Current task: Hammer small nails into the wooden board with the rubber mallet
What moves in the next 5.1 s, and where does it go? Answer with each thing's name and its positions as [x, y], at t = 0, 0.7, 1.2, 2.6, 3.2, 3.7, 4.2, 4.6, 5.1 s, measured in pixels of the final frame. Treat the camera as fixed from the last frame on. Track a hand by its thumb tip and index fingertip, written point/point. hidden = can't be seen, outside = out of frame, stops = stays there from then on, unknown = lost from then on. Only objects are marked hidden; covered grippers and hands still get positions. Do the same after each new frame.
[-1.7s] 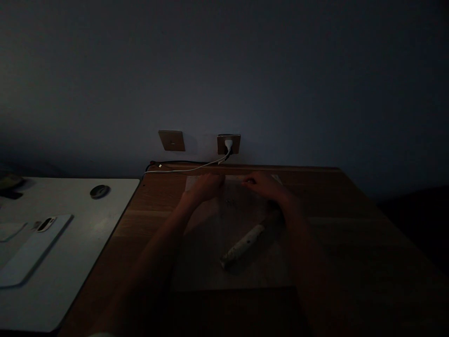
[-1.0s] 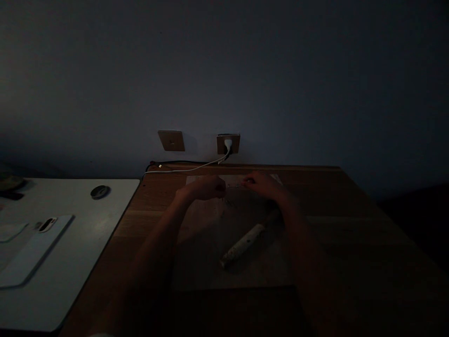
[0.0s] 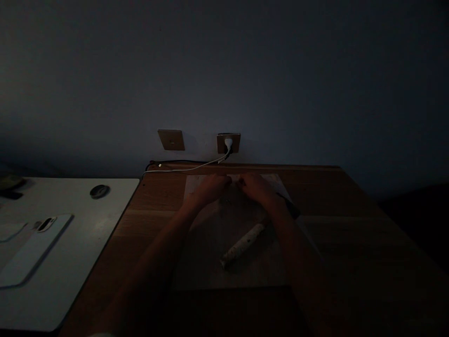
square wooden board: [236, 227] [236, 227] [236, 227] [243, 225] [192, 224] [193, 223] [242, 228] [244, 231] [244, 231]
rubber mallet with black head and white grip: [259, 227] [259, 227] [259, 227] [259, 227] [259, 227] [259, 227] [259, 227] [259, 227] [268, 233]
left hand: [225, 185]/[229, 186] [224, 191]/[224, 191] [224, 207]/[224, 203] [183, 255]/[184, 235] [125, 243]/[120, 230] [131, 244]/[127, 229] [176, 251]/[184, 231] [212, 221]/[219, 213] [250, 264]/[250, 247]
right hand: [239, 184]/[239, 185] [242, 183]/[239, 183] [242, 195]/[237, 197] [309, 248]/[308, 239] [250, 253]/[249, 239] [252, 261]/[244, 249] [326, 284]/[301, 267] [302, 267]/[296, 254] [279, 253]/[274, 233]

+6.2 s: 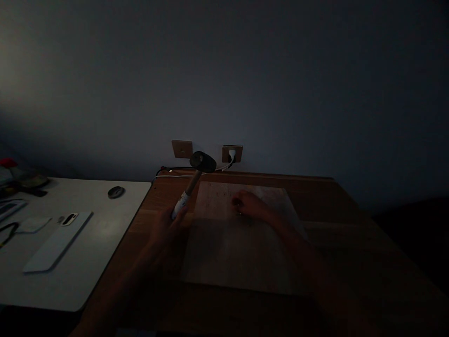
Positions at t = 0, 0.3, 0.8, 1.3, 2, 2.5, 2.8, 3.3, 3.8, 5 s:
rubber mallet with black head and white grip: [189, 190] [193, 198] [193, 198] [175, 189] [176, 189] [198, 203] [195, 199] [196, 201] [187, 198] [195, 206]
small metal nail: [234, 203] [232, 201] [229, 193] [193, 192] [196, 188] [222, 195] [223, 199] [221, 196] [217, 193] hidden
left hand: [186, 208]/[180, 218] [185, 212]/[183, 214] [183, 212]/[180, 213] [172, 203]/[171, 212] [172, 203]/[171, 214] [188, 216]/[188, 218] [185, 214]/[185, 218] [187, 215]/[186, 218] [180, 212]/[176, 222] [185, 220]/[183, 221]
right hand: [235, 208]/[231, 205] [233, 203]/[230, 203] [230, 192]/[227, 192] [198, 195]/[188, 190] [197, 190]/[192, 189] [229, 198]/[218, 199] [230, 202]/[220, 203] [228, 201]/[220, 200] [218, 195]/[215, 194] [240, 217]/[236, 216]

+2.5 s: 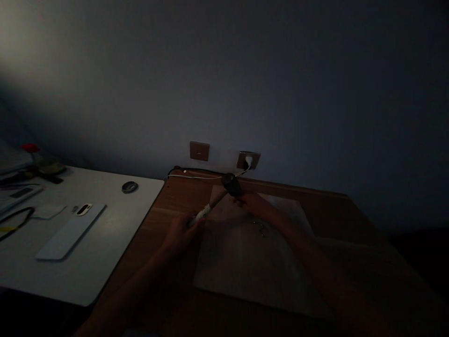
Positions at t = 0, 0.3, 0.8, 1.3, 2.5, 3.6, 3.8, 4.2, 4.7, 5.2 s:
rubber mallet with black head and white grip: [211, 206] [208, 202] [209, 203] [201, 199] [210, 207] [206, 208] [207, 209] [205, 207] [223, 205] [222, 209]
left hand: [203, 218]/[201, 220] [201, 215]/[198, 219] [201, 217]/[199, 220] [195, 213]/[189, 223] [200, 222]/[195, 222] [201, 227]/[202, 227] [204, 229]/[206, 228] [202, 226]/[203, 222] [215, 222]/[213, 220] [214, 224]/[212, 222]
right hand: [243, 204]/[230, 204] [243, 208]/[232, 208] [241, 207]/[232, 205] [231, 199]/[228, 198] [254, 224]/[249, 223] [238, 200]/[231, 197] [238, 200]/[233, 199] [236, 200]/[231, 195] [250, 201]/[247, 195] [250, 213]/[248, 213]

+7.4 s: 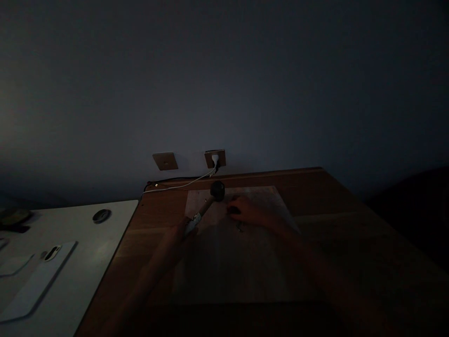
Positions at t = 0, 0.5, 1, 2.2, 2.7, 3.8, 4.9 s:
rubber mallet with black head and white grip: [201, 213] [196, 215] [197, 214] [206, 212] [202, 213] [212, 210] [214, 212]
small metal nail: hidden hidden hidden hidden [233, 216] [235, 198] hidden
left hand: [194, 230]/[194, 226] [191, 231]/[190, 230] [192, 231]/[191, 230] [197, 228]/[198, 225] [195, 230]/[195, 227] [204, 226]/[204, 223] [206, 227]/[206, 225]
right hand: [230, 216]/[228, 214] [235, 197]/[228, 196] [230, 201]/[222, 197] [238, 216]/[231, 220] [237, 217]/[233, 219] [237, 201]/[233, 194] [249, 199]/[243, 196]

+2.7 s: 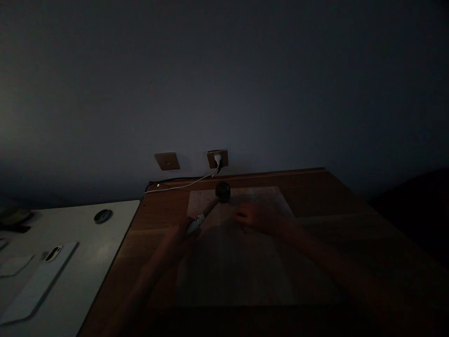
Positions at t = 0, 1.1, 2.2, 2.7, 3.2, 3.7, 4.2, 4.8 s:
rubber mallet with black head and white grip: [205, 213] [214, 210] [216, 212] [216, 211] [227, 209] stops
small metal nail: [236, 216] [238, 198] hidden hidden hidden hidden hidden hidden
small metal nail: hidden hidden hidden hidden hidden [241, 228] [253, 199] [254, 199]
left hand: [197, 230]/[198, 227] [207, 226]/[206, 223] [209, 227]/[208, 225] [209, 227]/[209, 225] [220, 223]/[218, 220] stops
right hand: [240, 217]/[235, 219] [240, 201]/[235, 194] [252, 199]/[246, 196] [247, 200]/[242, 200] [255, 201]/[251, 193] [245, 229]/[245, 234] [258, 200]/[251, 198] [261, 200]/[252, 198]

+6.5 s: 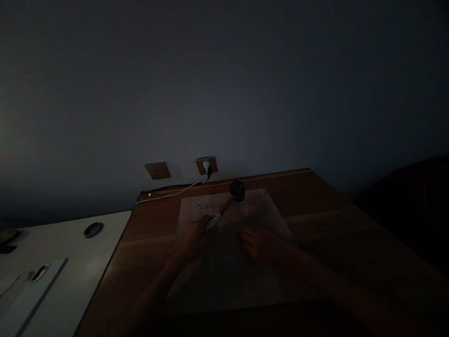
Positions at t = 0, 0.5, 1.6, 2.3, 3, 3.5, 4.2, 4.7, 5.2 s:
square wooden board: [229, 246] [229, 246] [229, 246] [229, 246] [266, 239] [317, 233] [229, 248] [223, 252] [223, 252]
rubber mallet with black head and white grip: [221, 213] [222, 213] [236, 211] [238, 248] [236, 253] stops
small metal nail: [241, 235] [254, 201] [261, 200] [253, 202] [253, 202] [253, 202] [253, 202] hidden hidden
left hand: [215, 228]/[214, 226] [216, 229]/[216, 227] [228, 228]/[229, 223] [214, 265]/[225, 250] [234, 269]/[233, 244] [285, 263]/[287, 245] [183, 268]/[189, 251] [193, 216]/[197, 208] [194, 209]/[200, 205]
right hand: [245, 244]/[242, 250] [257, 202]/[250, 200] [265, 204]/[264, 193] [287, 239]/[279, 226] [320, 242]/[314, 234] [391, 243]/[384, 241] [303, 276]/[291, 267] [250, 204]/[251, 205] [245, 200]/[240, 201]

